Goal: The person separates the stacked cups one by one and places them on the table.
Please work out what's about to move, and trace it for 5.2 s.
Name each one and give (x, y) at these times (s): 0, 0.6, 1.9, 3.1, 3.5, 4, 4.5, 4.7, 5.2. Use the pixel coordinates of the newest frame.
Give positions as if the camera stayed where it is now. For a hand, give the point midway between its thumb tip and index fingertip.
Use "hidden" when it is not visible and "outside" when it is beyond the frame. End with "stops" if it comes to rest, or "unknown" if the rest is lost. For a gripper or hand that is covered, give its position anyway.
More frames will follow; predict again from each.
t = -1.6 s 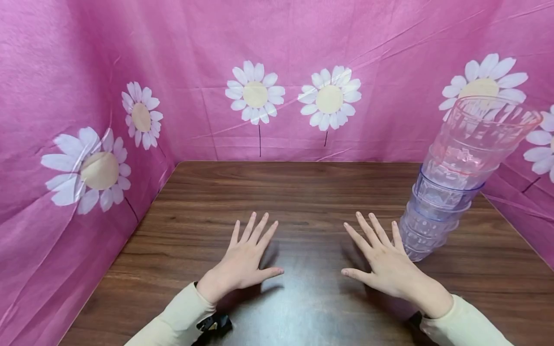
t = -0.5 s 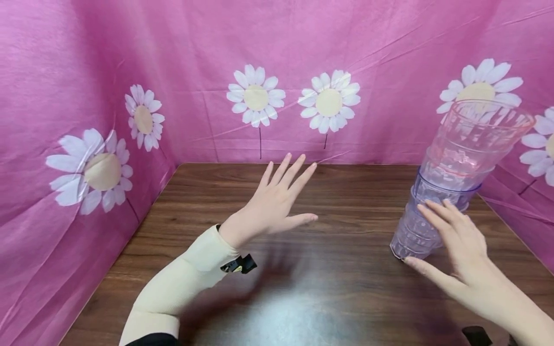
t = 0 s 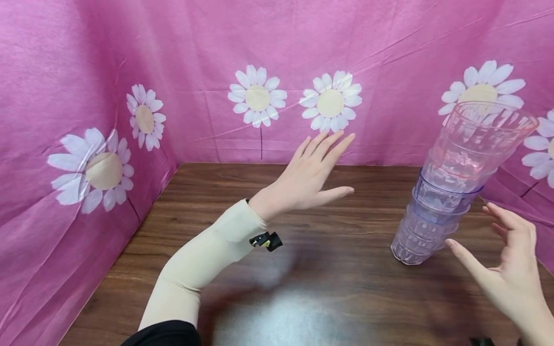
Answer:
pink transparent plastic cup: (479, 142) (479, 142) (478, 141) (497, 111) (479, 87) (409, 99) (359, 123) (346, 130) (313, 152)
left hand: (362, 162) (411, 114) (487, 111) (494, 89) (471, 65) (410, 78) (364, 104) (350, 114) (316, 138)
right hand: (476, 220) (462, 234) (432, 238) unknown

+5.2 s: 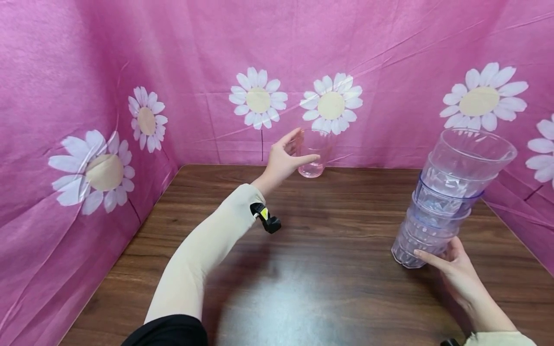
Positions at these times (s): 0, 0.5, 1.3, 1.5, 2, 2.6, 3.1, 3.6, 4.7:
pink transparent plastic cup: (313, 154) (291, 166) (254, 171) (247, 174) (238, 178) stops
left hand: (315, 140) (291, 154) (252, 162) (245, 165) (236, 170) (235, 174) (234, 175) (231, 165) (290, 152)

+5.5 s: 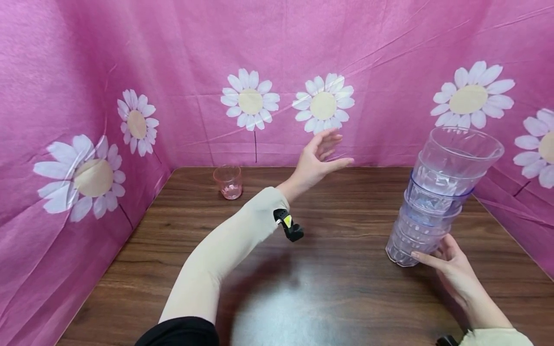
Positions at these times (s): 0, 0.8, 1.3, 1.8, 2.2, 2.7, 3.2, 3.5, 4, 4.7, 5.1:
clear plastic cup: (454, 162) (454, 162) (455, 162) (456, 162) (469, 151) (471, 140) (456, 123) (439, 121) (405, 126) (374, 139) (362, 153)
left hand: (351, 144) (426, 139) (457, 141) (464, 140) (477, 134) (469, 122) (449, 106) (433, 106) (400, 110) (370, 124) (361, 139)

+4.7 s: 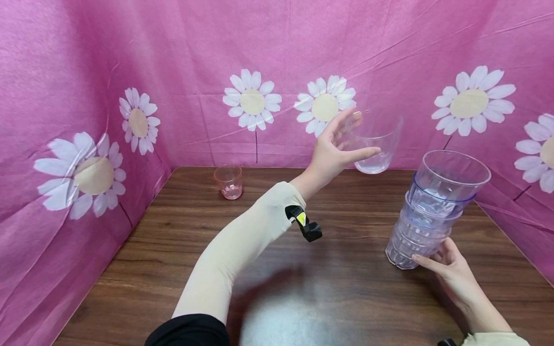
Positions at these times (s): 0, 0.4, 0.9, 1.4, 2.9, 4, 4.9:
clear plastic cup: (377, 141) (364, 155) (348, 169) (332, 179) (281, 184) (273, 183) (274, 183)
left hand: (373, 126) (364, 141) (349, 156) (335, 168) (282, 176) (274, 177) (278, 165)

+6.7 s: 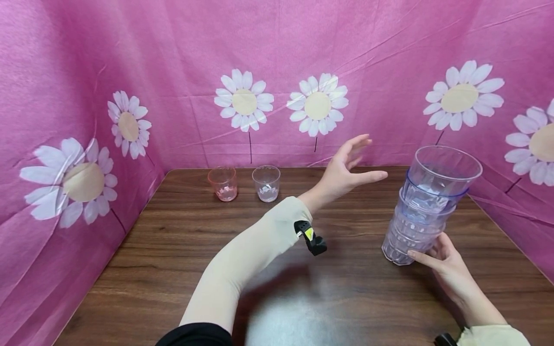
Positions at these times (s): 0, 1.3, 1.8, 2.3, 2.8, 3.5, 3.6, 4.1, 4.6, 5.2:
clear plastic cup: (440, 178) (441, 178) (441, 178) (441, 178) (442, 178) (444, 165) (444, 162) (438, 152) (414, 146) (387, 150)
left hand: (383, 152) (447, 159) (447, 162) (447, 161) (448, 162) (445, 151) (442, 148) (434, 138) (410, 133) (384, 137)

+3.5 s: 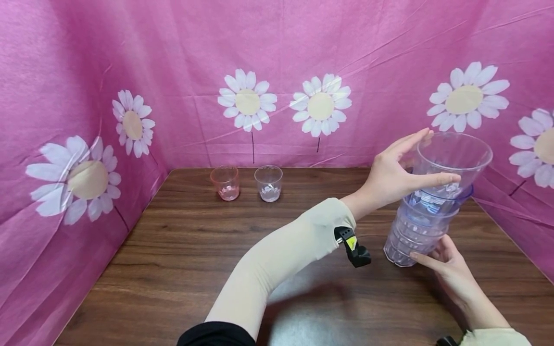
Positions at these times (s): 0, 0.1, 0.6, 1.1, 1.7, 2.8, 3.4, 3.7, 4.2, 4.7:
clear plastic cup: (448, 166) (448, 164) (442, 154) (417, 147) (390, 150) (358, 168) (345, 175) (335, 179) (322, 182) (317, 184)
left hand: (449, 152) (447, 149) (438, 139) (414, 134) (388, 138) (360, 156) (348, 164) (339, 169) (327, 172) (322, 175)

